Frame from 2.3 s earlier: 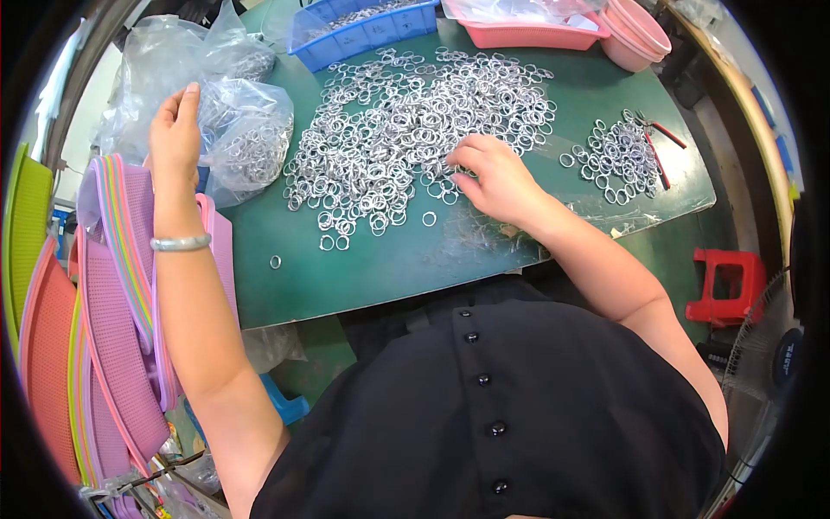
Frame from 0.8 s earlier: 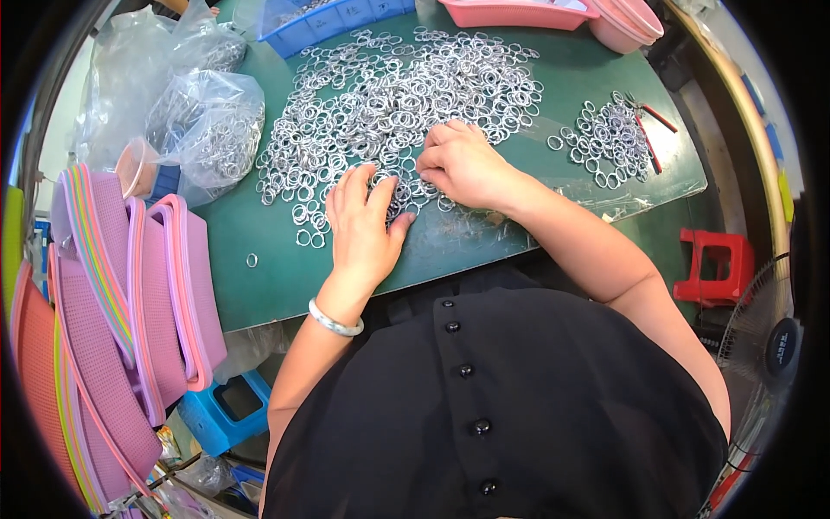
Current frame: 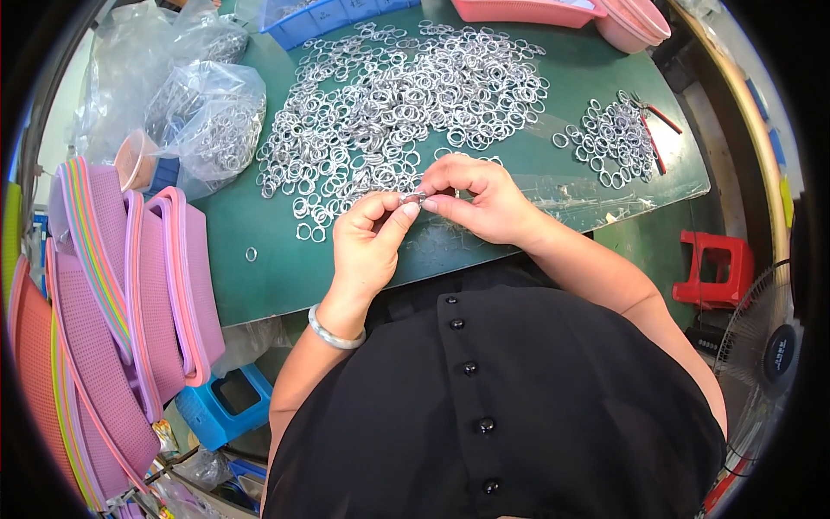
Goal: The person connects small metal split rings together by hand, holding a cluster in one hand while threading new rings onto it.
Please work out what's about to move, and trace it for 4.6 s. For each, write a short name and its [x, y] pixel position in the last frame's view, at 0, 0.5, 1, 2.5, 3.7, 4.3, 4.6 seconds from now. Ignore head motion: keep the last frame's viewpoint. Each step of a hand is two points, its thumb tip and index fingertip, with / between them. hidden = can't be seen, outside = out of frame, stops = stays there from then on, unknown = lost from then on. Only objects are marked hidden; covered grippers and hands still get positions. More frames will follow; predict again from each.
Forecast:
cluster of metal split rings: [412, 197] [424, 208] [426, 210] [419, 212] [399, 217] hidden hidden
metal split ring: hidden hidden hidden hidden [449, 199] [447, 198] [435, 210]
right hand: [433, 203]/[424, 191] [440, 208]/[427, 201] [440, 210]/[427, 203] [434, 205]/[432, 200] [459, 180]/[455, 175] [458, 200]/[455, 194] [446, 214]/[441, 212]

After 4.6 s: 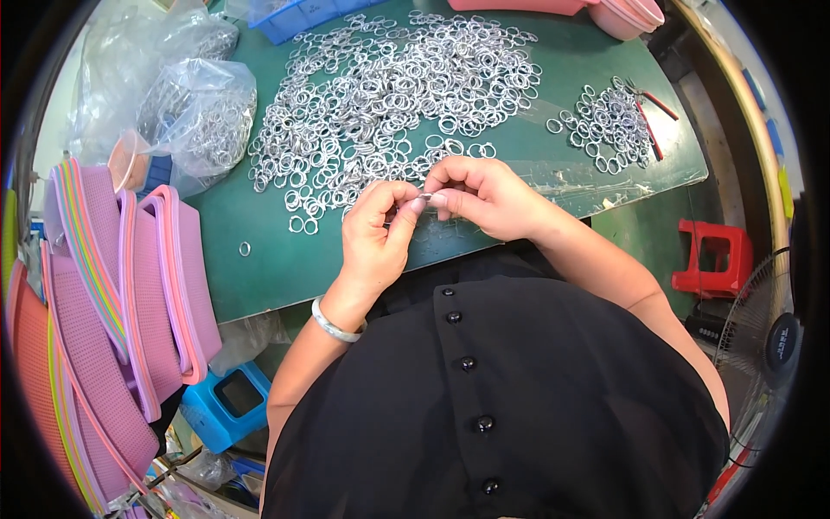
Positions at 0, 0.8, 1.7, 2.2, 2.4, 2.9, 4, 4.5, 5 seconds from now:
cluster of metal split rings: hidden hidden [402, 207] [393, 217] [396, 231] hidden hidden [395, 224] hidden
metal split ring: hidden hidden hidden [440, 184] [441, 192] [422, 202] [420, 197] hidden hidden
left hand: [418, 203]/[415, 193] [406, 205]/[407, 199] [398, 198]/[410, 199] [387, 210]/[402, 190] [402, 206]/[412, 197] [418, 212]/[418, 205] [410, 205]/[416, 199] [388, 212]/[387, 217] [417, 201]/[413, 192]
right hand: [438, 201]/[433, 200] [437, 214]/[429, 205] [447, 186]/[438, 174] [452, 188]/[447, 176] [448, 188]/[447, 179] [438, 207]/[432, 196] [440, 200]/[434, 181] [446, 177]/[441, 167] [433, 197]/[428, 189]

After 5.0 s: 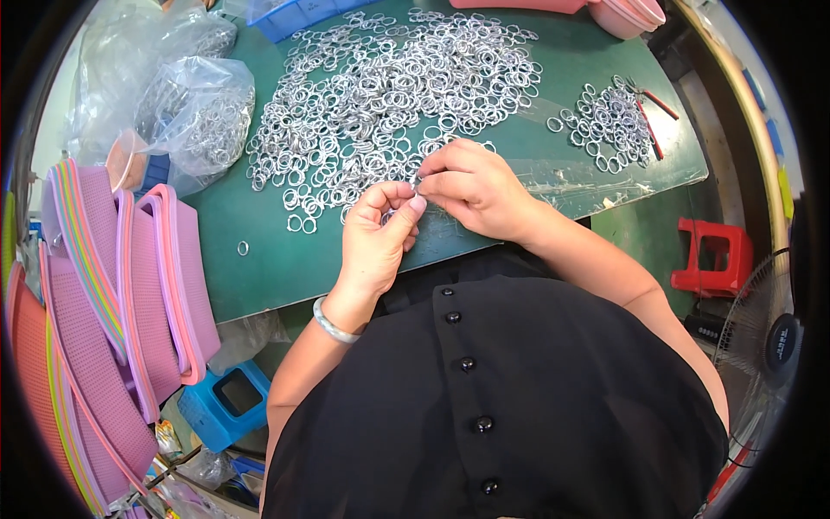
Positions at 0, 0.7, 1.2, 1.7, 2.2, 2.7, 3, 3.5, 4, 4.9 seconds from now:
metal split ring: [416, 186] [429, 202] [422, 194] [420, 195] [416, 198] hidden hidden hidden hidden hidden
left hand: [417, 200]/[413, 190] [413, 210]/[413, 199] [409, 201]/[416, 199] [405, 199]/[417, 196] [394, 191]/[416, 193] [381, 199]/[397, 190] [401, 196]/[408, 197] [413, 201]/[413, 196] [416, 205]/[414, 197] [401, 196]/[417, 194]
right hand: [433, 196]/[428, 188] [443, 205]/[437, 201] [440, 201]/[442, 194] [437, 197]/[434, 169] [436, 205]/[426, 173] [444, 182]/[438, 175] [435, 183]/[432, 180] [436, 194]/[430, 187] [439, 202]/[431, 193] [441, 197]/[430, 167]

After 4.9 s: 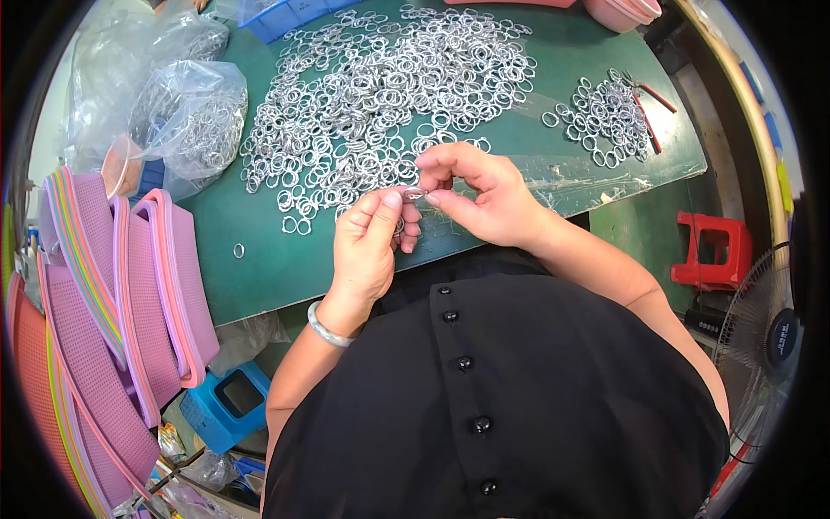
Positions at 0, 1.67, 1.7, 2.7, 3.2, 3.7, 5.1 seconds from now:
cluster of metal split rings: [398, 231] [387, 195] [387, 197] [394, 215] [392, 211] [372, 207] [404, 233]
metal split ring: hidden [420, 165] [417, 167] [399, 182] [397, 186] hidden hidden
left hand: [395, 195]/[411, 192] [380, 181]/[384, 178] [379, 180]/[383, 175] [391, 182]/[400, 172] [376, 183]/[401, 170] [350, 187]/[377, 173] [400, 199]/[419, 196]
right hand: [435, 195]/[423, 165] [432, 162]/[426, 153] [432, 165]/[424, 153] [422, 194]/[416, 181] [423, 197]/[417, 184] [430, 179]/[426, 171] [418, 205]/[408, 190]

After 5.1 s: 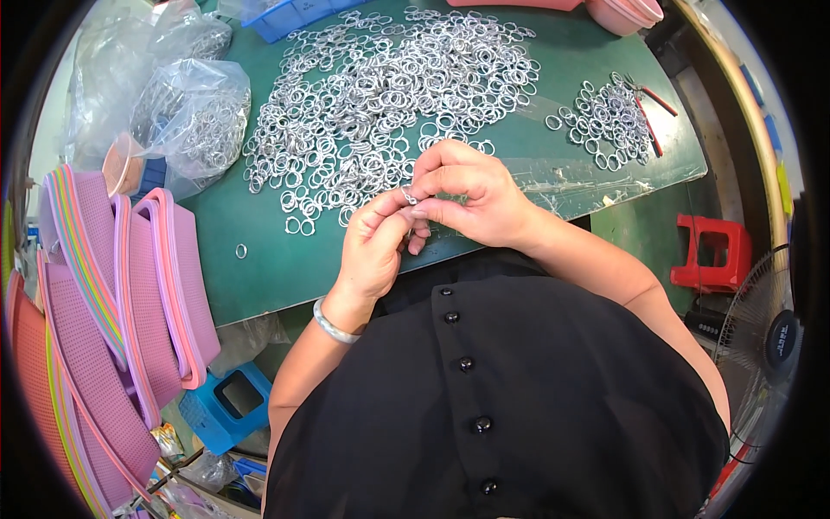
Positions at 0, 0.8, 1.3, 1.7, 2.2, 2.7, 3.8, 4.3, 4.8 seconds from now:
cluster of metal split rings: [409, 235] [392, 222] [395, 231] [393, 228] [392, 229] [390, 230] hidden hidden hidden
left hand: [405, 201]/[424, 198] [389, 211]/[405, 186] [396, 191]/[406, 196] [394, 185]/[403, 194] [393, 191]/[404, 196] [390, 191]/[402, 202] [404, 194]/[409, 188] stops
right hand: [423, 207]/[414, 191] [428, 175]/[415, 158] [423, 190]/[420, 177] [426, 194]/[421, 181] [429, 185]/[417, 177] [424, 188]/[410, 180] [424, 192]/[416, 196] stops

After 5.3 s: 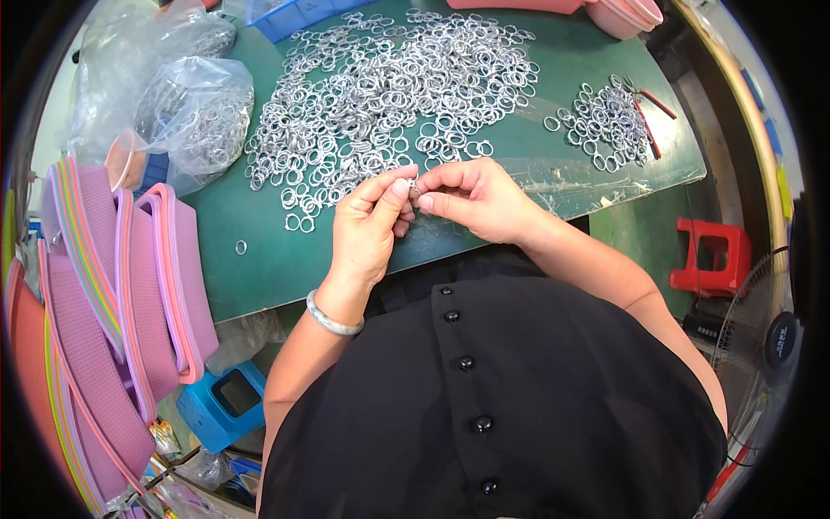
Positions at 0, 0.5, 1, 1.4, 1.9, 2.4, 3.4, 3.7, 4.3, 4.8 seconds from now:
metal split ring: [411, 186] [421, 182] [427, 178] [432, 178] [426, 184] hidden hidden hidden hidden hidden
left hand: [403, 182]/[413, 171] [411, 181]/[421, 169] [415, 185]/[421, 176] [415, 181]/[423, 181] [401, 179]/[421, 181] [380, 187]/[400, 186] [403, 187]/[413, 183] [408, 187]/[416, 184] [419, 188]/[415, 185] [411, 187]/[414, 184]
right hand: [424, 201]/[412, 195] [434, 193]/[425, 189] [441, 194]/[436, 185] [449, 188]/[449, 155] [446, 195]/[437, 164] [443, 165]/[437, 156] [440, 181]/[428, 173] [438, 186]/[429, 180] [439, 183]/[435, 173] [440, 183]/[433, 175]

